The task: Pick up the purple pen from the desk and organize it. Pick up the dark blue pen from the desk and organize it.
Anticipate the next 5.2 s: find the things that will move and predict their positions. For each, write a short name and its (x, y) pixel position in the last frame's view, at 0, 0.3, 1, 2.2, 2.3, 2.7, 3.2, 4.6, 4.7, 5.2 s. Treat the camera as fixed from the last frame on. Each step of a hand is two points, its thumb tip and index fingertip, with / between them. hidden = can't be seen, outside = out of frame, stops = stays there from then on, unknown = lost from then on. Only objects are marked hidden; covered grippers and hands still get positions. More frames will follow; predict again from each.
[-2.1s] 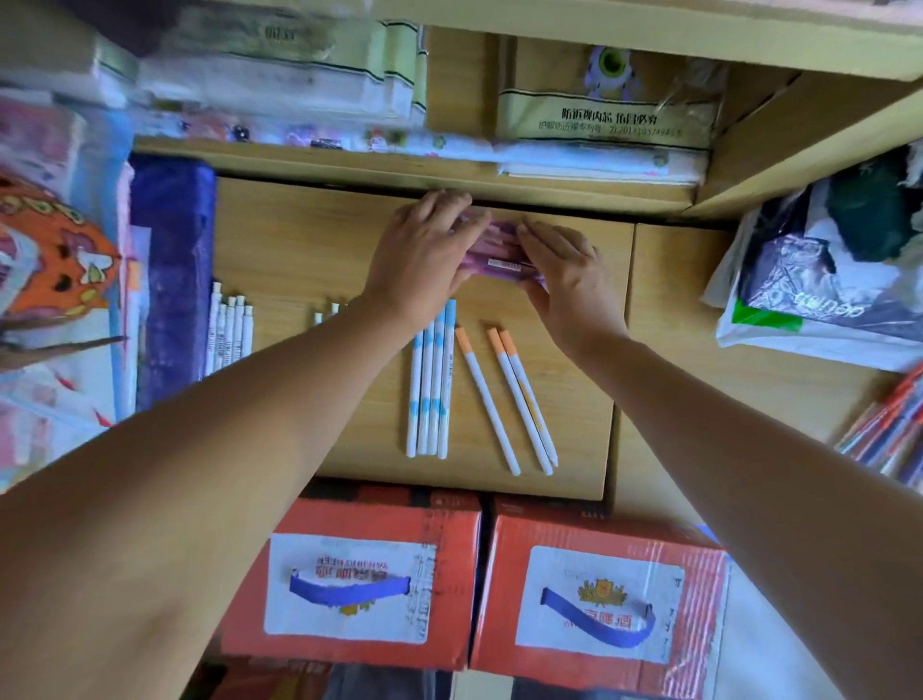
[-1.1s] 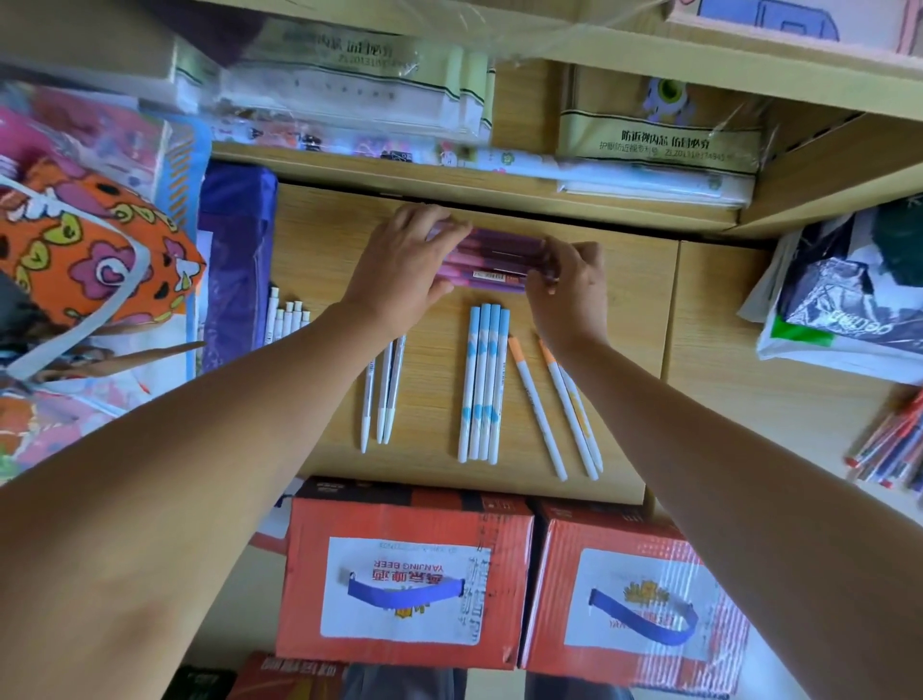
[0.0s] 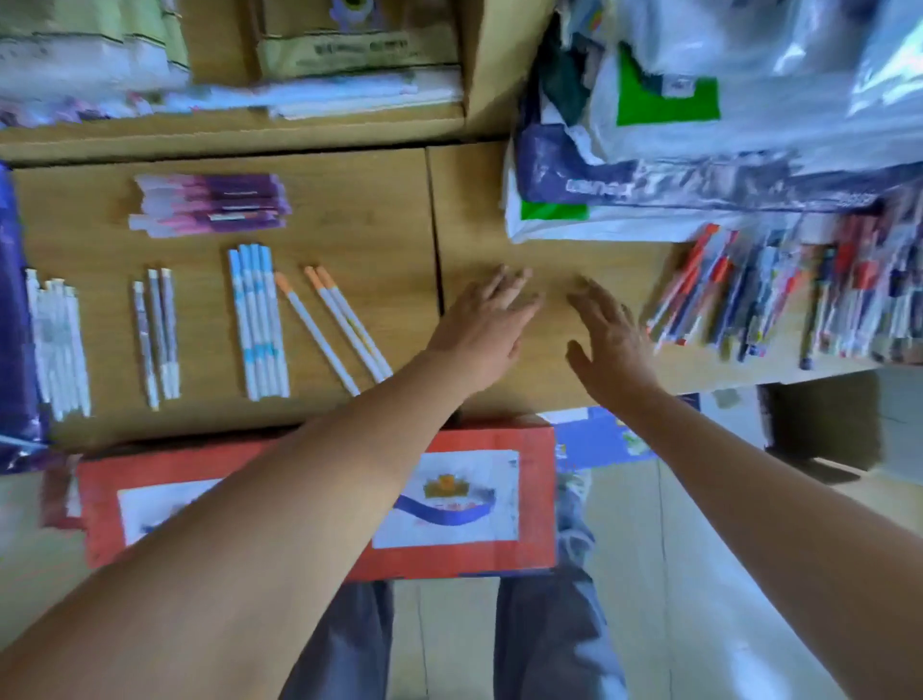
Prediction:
bunch of dark blue pens: (736, 292) (736, 292) (752, 278) (775, 293) (788, 293) (817, 313) (774, 303) (782, 314) (779, 316) (647, 351)
single purple pen: hidden hidden hidden hidden hidden hidden hidden outside outside (755, 279)
pair of red pens: (684, 277) (684, 277) (674, 261) (663, 279) stops
left hand: (511, 333)/(538, 289) (570, 334)/(561, 300) (651, 313)/(657, 297) (775, 319)/(755, 324) (810, 301)/(779, 310) (831, 302)/(837, 314) (803, 289)/(778, 305) (807, 298)/(801, 313) (802, 295)/(807, 304) (663, 334)/(662, 336)
right hand: (577, 349)/(570, 297) (662, 339)/(644, 313) (750, 310)/(759, 303) (772, 327)/(773, 345) (786, 330)/(783, 348) (886, 331)/(864, 351) (848, 306)/(869, 299) (907, 292)/(902, 298) (879, 302)/(873, 308) (739, 309)/(733, 317)

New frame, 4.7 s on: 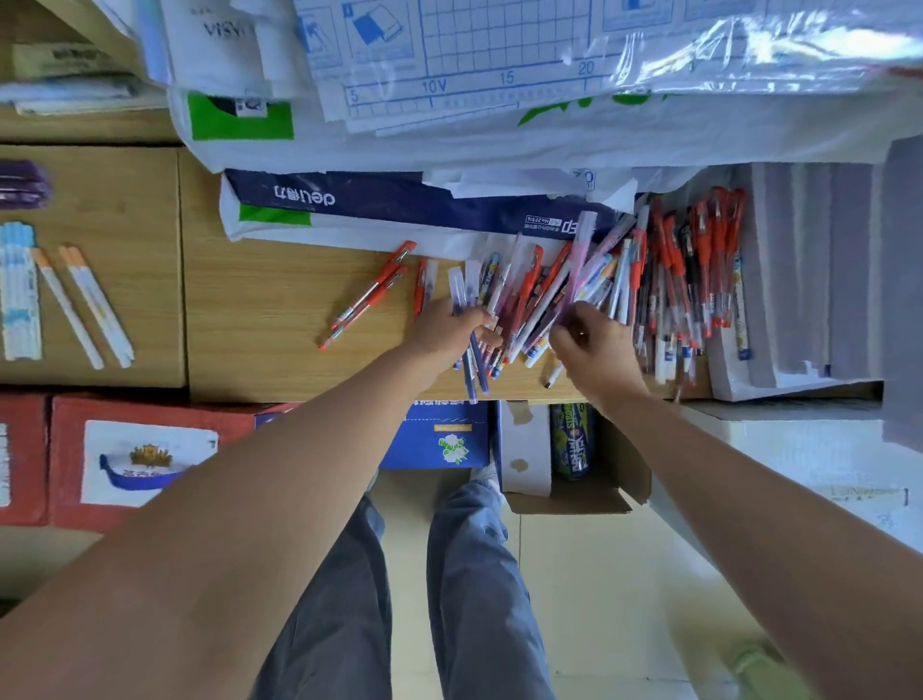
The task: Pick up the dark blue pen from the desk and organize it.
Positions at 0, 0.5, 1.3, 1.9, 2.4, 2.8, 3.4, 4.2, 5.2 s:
bunch of dark blue pens: (469, 332) (347, 354) (266, 331) (110, 341) outside outside outside outside (135, 205)
single purple pen: (575, 267) (411, 293) (239, 290) (87, 297) outside outside outside outside hidden
left hand: (482, 314)/(490, 323) (358, 338)/(358, 340) (285, 309)/(283, 320) (106, 317)/(120, 323) outside outside outside outside (112, 224)/(111, 176)
right hand: (555, 328)/(552, 333) (441, 322)/(450, 330) (282, 345)/(289, 347) (178, 319)/(180, 323) (34, 255)/(32, 246) outside (6, 185)/outside outside (182, 227)/(163, 192)

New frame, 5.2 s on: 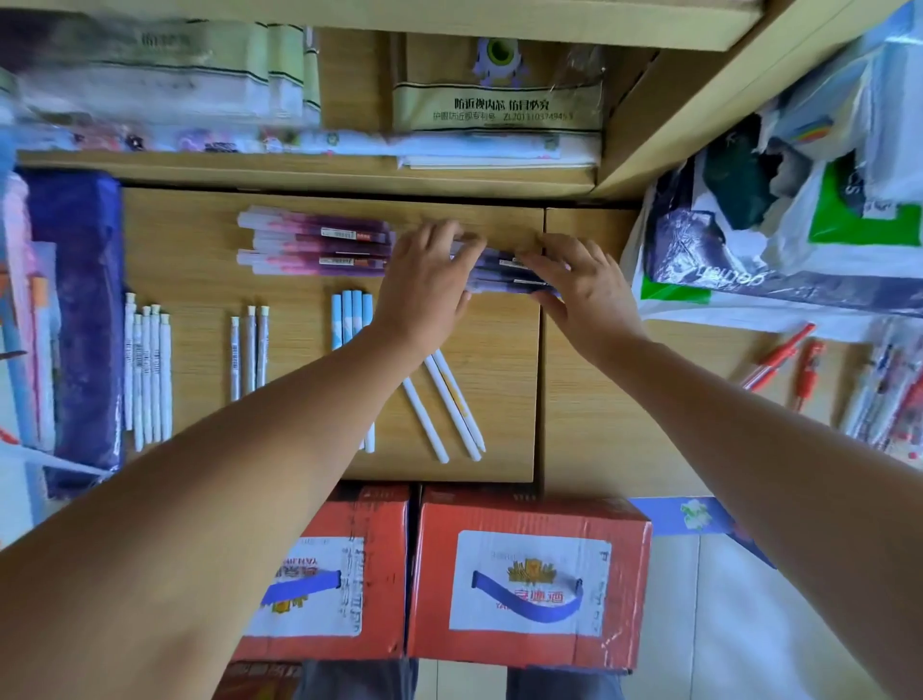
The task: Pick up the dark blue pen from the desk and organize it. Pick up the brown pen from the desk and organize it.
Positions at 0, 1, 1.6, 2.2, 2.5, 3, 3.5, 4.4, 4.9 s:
pair of brown and white pens: hidden hidden hidden hidden hidden (863, 369) (850, 379) (806, 408) (616, 393)
pair of red pens: (776, 358) (776, 358) (786, 391) (784, 373) stops
single red pen: (808, 375) (815, 358) (796, 373) stops
left hand: (459, 291)/(470, 238) (690, 423)/(714, 382) (769, 446)/(783, 415) (846, 446)/(871, 405) (838, 425)/(848, 388) (850, 401)/(826, 407) (850, 415)/(823, 412) (817, 431)/(805, 421) (574, 416)/(556, 392)
right hand: (543, 298)/(527, 257) (785, 412)/(783, 377) (866, 450)/(863, 419) (899, 449)/(895, 401) outside/(910, 409) (913, 397)/outside (895, 393)/outside (817, 443)/(801, 430) (620, 430)/(623, 419)

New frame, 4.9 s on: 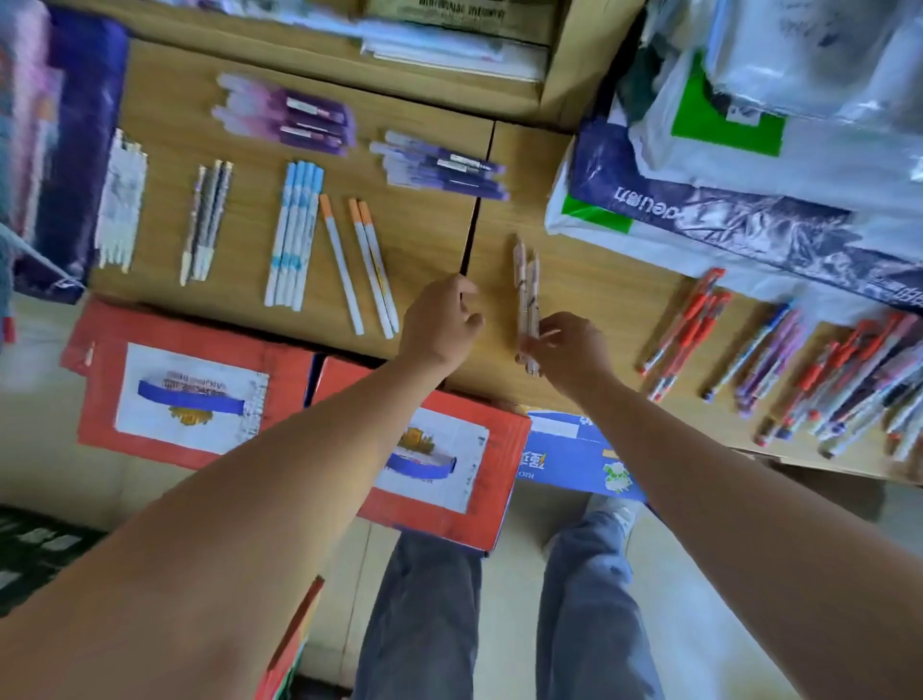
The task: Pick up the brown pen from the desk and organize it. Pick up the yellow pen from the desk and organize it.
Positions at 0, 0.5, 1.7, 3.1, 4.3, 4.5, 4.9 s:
blue and yellow patterned pens: hidden hidden (768, 340) (818, 376) (804, 355) (797, 354) (789, 354)
left hand: (479, 311)/(470, 290) (499, 300)/(506, 256) (736, 362)/(731, 356) (798, 406)/(784, 392) (794, 379)/(773, 384) (789, 379)/(774, 383) (776, 384)/(765, 389)
right hand: (523, 337)/(532, 333) (528, 311)/(533, 295) (820, 392)/(822, 397) (817, 377)/(809, 382) (863, 407)/(861, 399) (818, 392)/(819, 379) (816, 394)/(823, 407)

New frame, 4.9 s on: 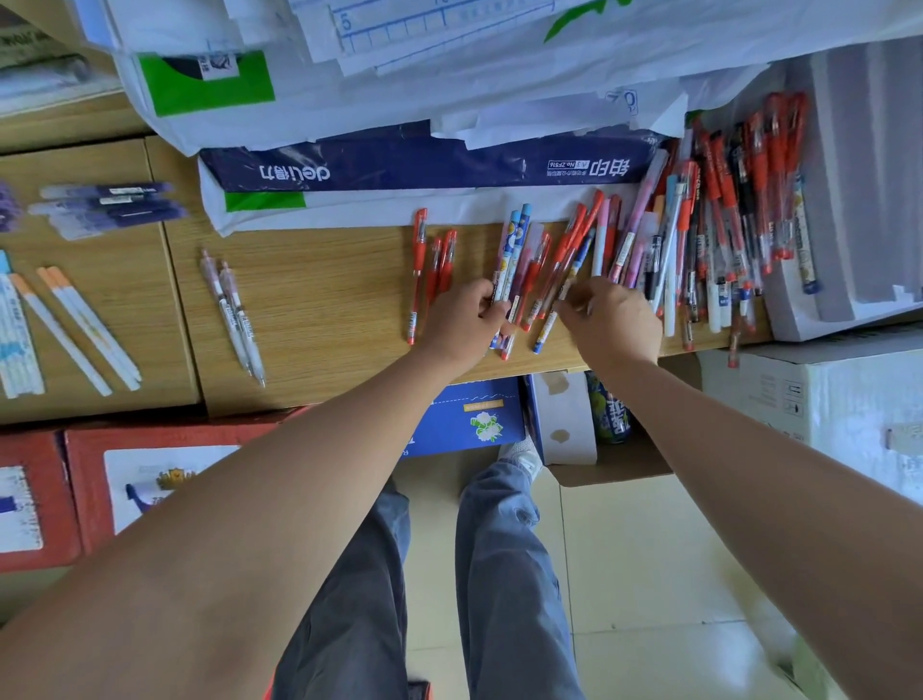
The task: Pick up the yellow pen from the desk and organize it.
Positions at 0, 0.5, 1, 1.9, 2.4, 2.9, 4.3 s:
pair of brown and white pens: (234, 316) (234, 316) (234, 316) (234, 316) (234, 316) (234, 316) (217, 274)
blue and yellow patterned pens: (508, 270) (540, 294) (550, 293) (513, 267) (388, 280) (322, 297) (309, 299)
black pen: hidden hidden hidden (584, 294) (467, 297) (467, 279) (467, 279)
left hand: (507, 304)/(506, 311) (542, 322)/(542, 320) (546, 324)/(546, 328) (505, 298)/(515, 307) (380, 310)/(391, 319) (307, 330)/(312, 343) (257, 334)/(215, 273)
right hand: (559, 298)/(575, 307) (546, 306)/(550, 318) (646, 288)/(667, 282) (582, 286)/(585, 292) (467, 287)/(483, 295) (301, 290)/(308, 306) (312, 317)/(310, 272)

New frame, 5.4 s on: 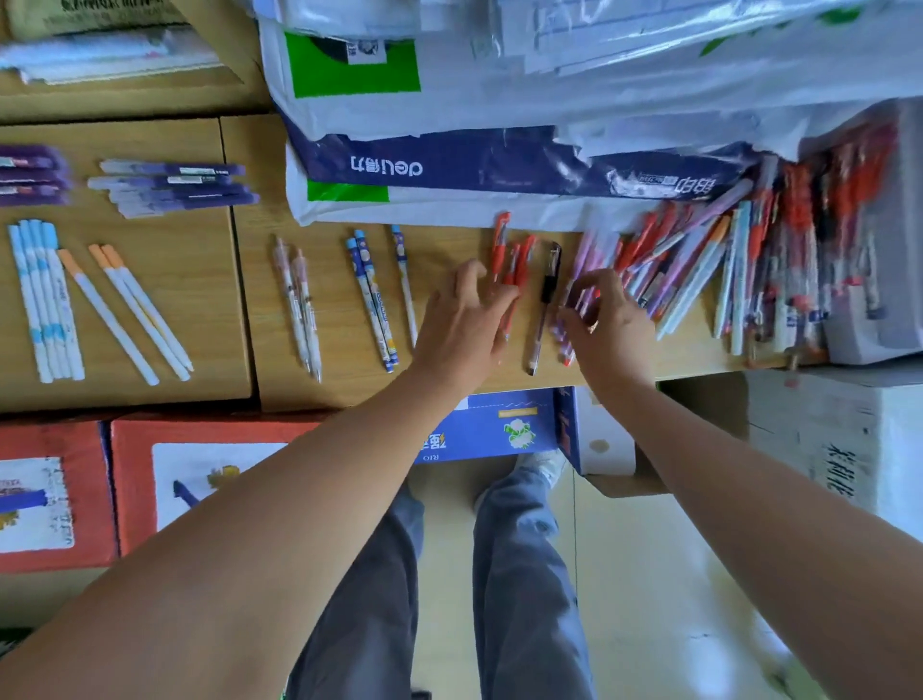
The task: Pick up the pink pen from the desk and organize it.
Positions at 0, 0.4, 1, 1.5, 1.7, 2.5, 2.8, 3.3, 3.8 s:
bunch of pink pens: (588, 267) (588, 267) (604, 256) (597, 287) (601, 293) (579, 275) (576, 288) (431, 328) (151, 353)
left hand: (496, 336)/(506, 292) (575, 304)/(566, 275) (590, 288)/(568, 268) (605, 280)/(590, 296) (612, 286)/(598, 302) (592, 277)/(582, 290) (587, 291)/(577, 296) (438, 303)/(427, 330) (143, 288)/(135, 281)
right hand: (569, 306)/(585, 289) (627, 318)/(633, 308) (657, 301)/(671, 312) (676, 310)/(668, 308) (659, 299)/(658, 301) (640, 270)/(625, 281) (590, 293)/(567, 293) (433, 358)/(428, 367) (166, 394)/(155, 391)

